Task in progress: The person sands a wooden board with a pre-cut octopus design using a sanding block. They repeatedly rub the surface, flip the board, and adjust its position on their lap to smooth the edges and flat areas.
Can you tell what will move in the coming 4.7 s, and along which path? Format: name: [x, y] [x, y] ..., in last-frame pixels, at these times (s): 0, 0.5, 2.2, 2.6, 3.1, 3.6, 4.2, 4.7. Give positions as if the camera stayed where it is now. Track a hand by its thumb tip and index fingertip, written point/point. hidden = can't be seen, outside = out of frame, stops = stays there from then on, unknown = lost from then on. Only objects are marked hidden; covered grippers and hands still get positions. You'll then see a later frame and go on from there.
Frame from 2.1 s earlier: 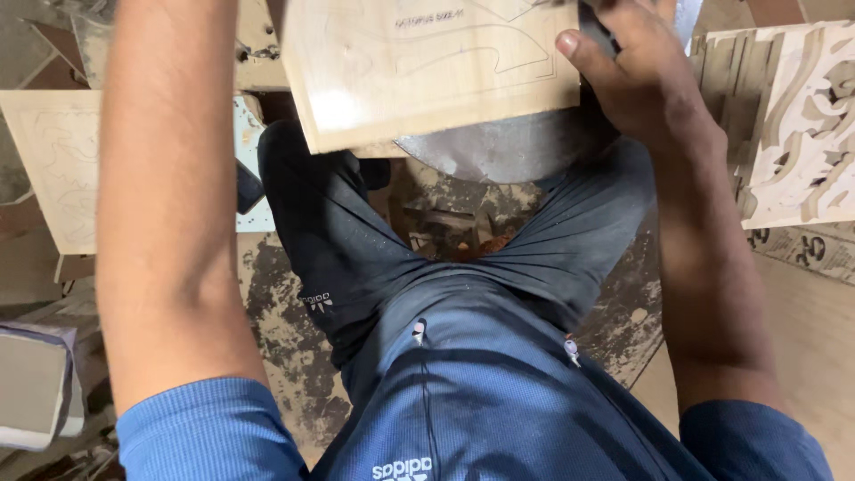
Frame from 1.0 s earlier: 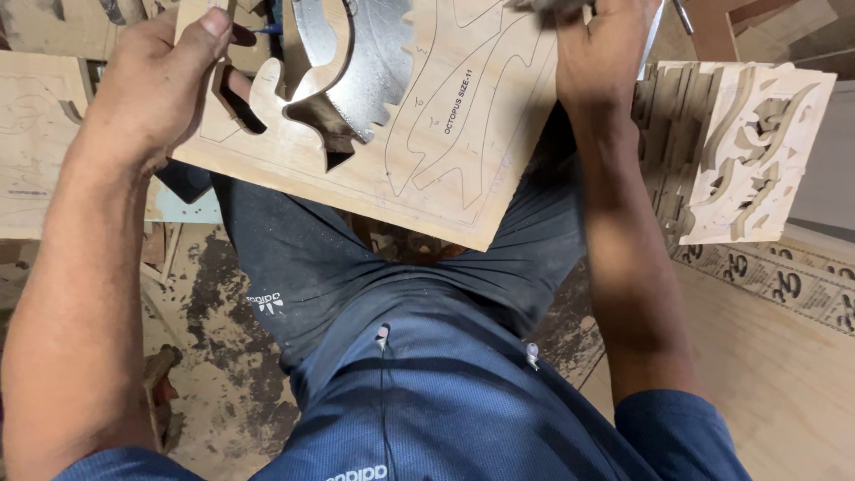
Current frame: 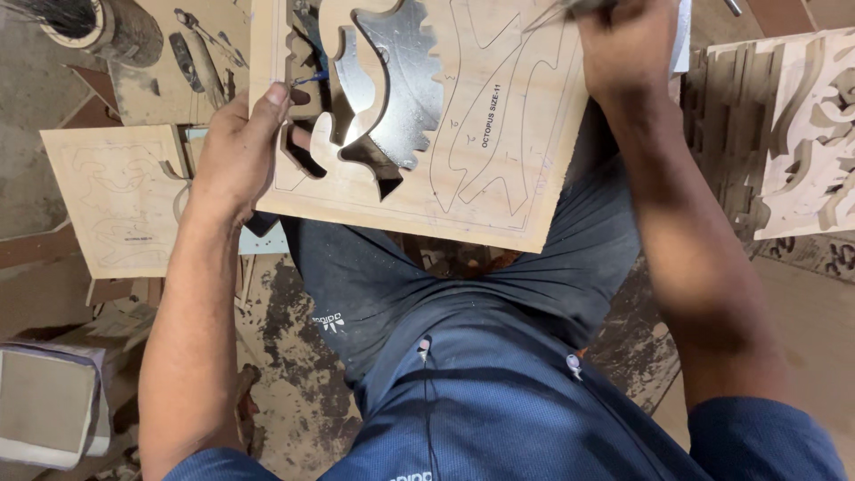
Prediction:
wooden board with octopus cutout pattern: [421, 94] [413, 89] [463, 125] [458, 122] [493, 133] [476, 120] [460, 105] [445, 96]
left hand: [276, 88]/[300, 105] [277, 89]/[302, 107] [384, 217]/[404, 199] [381, 212]/[401, 195] [410, 229]/[427, 211] [393, 211]/[412, 194] [372, 193]/[389, 176] [363, 177]/[382, 161]

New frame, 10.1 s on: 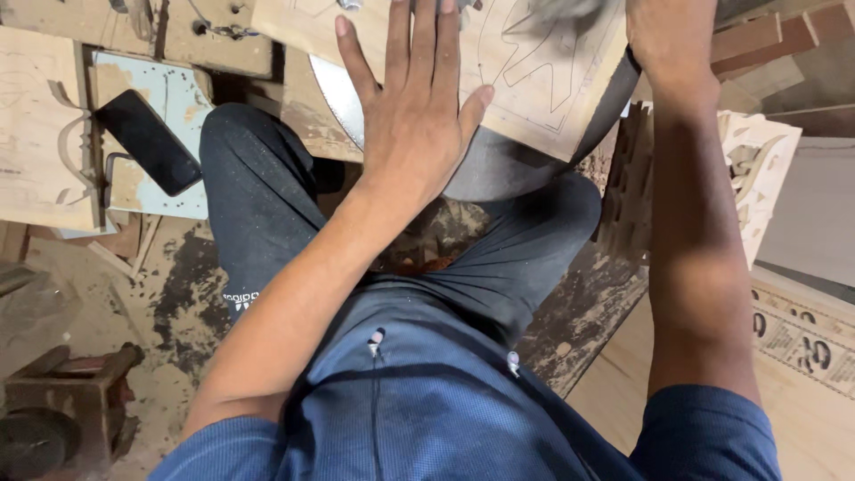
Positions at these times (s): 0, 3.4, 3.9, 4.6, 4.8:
wooden board with octopus cutout pattern: [468, 33] [562, 96] [564, 83] [480, 50] [470, 44]

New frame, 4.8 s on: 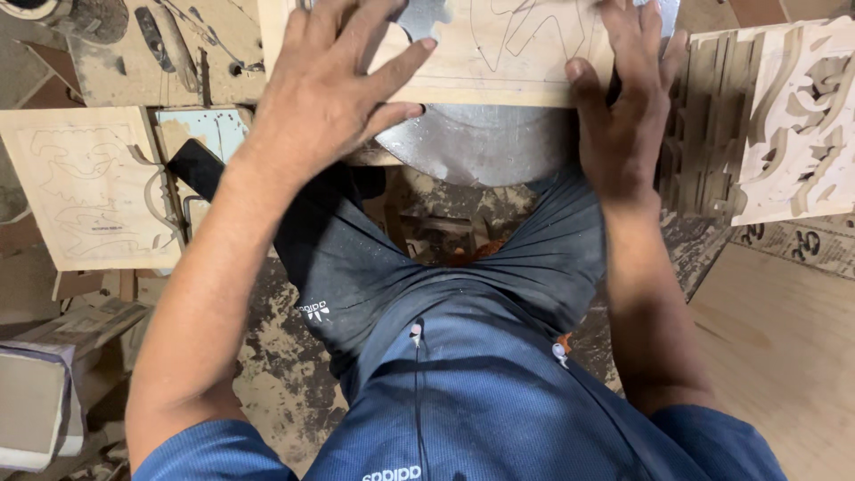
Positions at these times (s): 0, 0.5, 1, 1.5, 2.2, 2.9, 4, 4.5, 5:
wooden board with octopus cutout pattern: [448, 27] [426, 25] [420, 19] [420, 16] [426, 10] [424, 9] [384, 53] [399, 90] [414, 109]
left hand: [409, 113]/[417, 43] [447, 132]/[434, 76] [444, 126]/[430, 66] [444, 125]/[429, 61] [438, 115]/[428, 50] [438, 109]/[423, 41] unknown
right hand: [574, 68]/[605, 10] [591, 23]/outside [586, 14]/outside [588, 8]/outside [593, 5]/outside outside [516, 55]/outside [524, 53]/[531, 1] [565, 148]/[578, 106]

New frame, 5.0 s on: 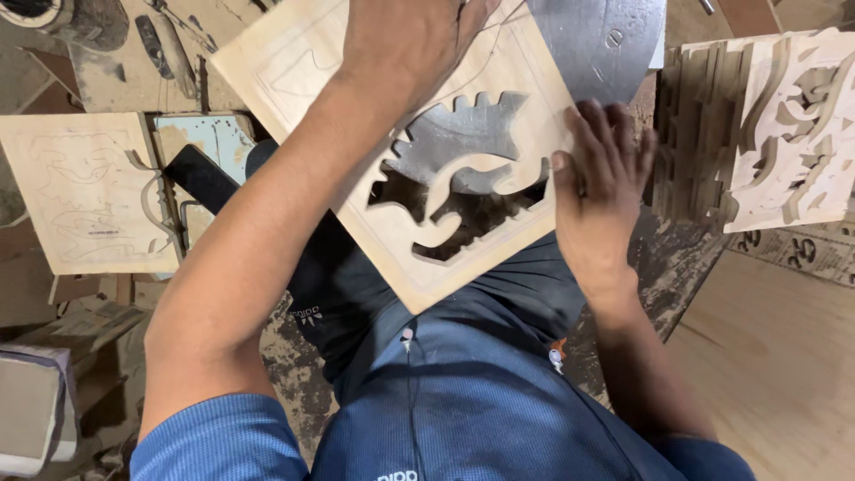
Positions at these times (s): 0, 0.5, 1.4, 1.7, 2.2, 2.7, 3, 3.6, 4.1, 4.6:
wooden board with octopus cutout pattern: [414, 114] [469, 117] [478, 111] [472, 106] [469, 109] [474, 105] [495, 87] [481, 78] [534, 52] [518, 101]
small curved wooden cutout piece: hidden hidden hidden hidden hidden hidden hidden [79, 131] [97, 210] [102, 235]
right hand: [563, 153]/[575, 111] [622, 95]/[625, 76] [639, 63]/[631, 54] [639, 69]/[637, 51] [690, 37]/[672, 22] [686, 34]/[620, 18] [587, 236]/[520, 206] [576, 233]/[540, 197] [627, 223]/[588, 207] [612, 232]/[590, 172]

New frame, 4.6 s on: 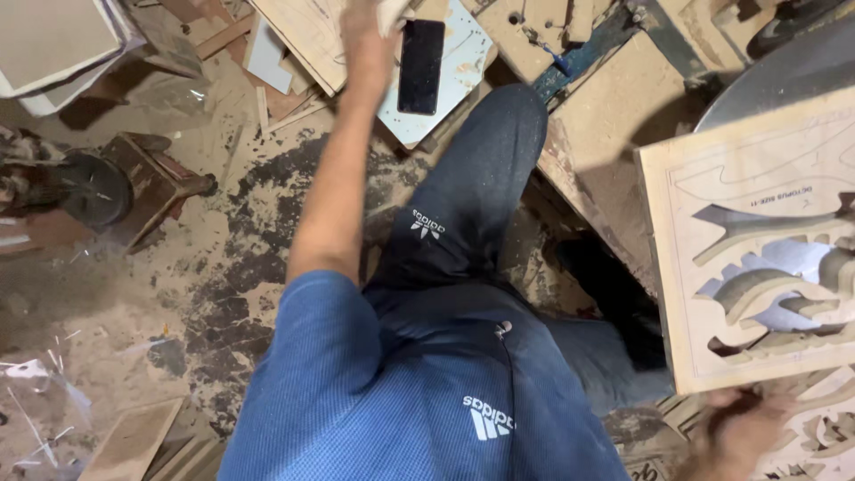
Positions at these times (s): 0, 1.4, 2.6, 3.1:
wooden board with octopus cutout pattern: [775, 240] [775, 233] [666, 146] [633, 82]
small curved wooden cutout piece: [390, 16] outside outside hidden
left hand: [404, 25]/outside [826, 204]/[819, 194] [592, 84]/[591, 90] outside
right hand: [760, 377]/[753, 329] outside [668, 305]/[679, 298] [772, 145]/[736, 115]

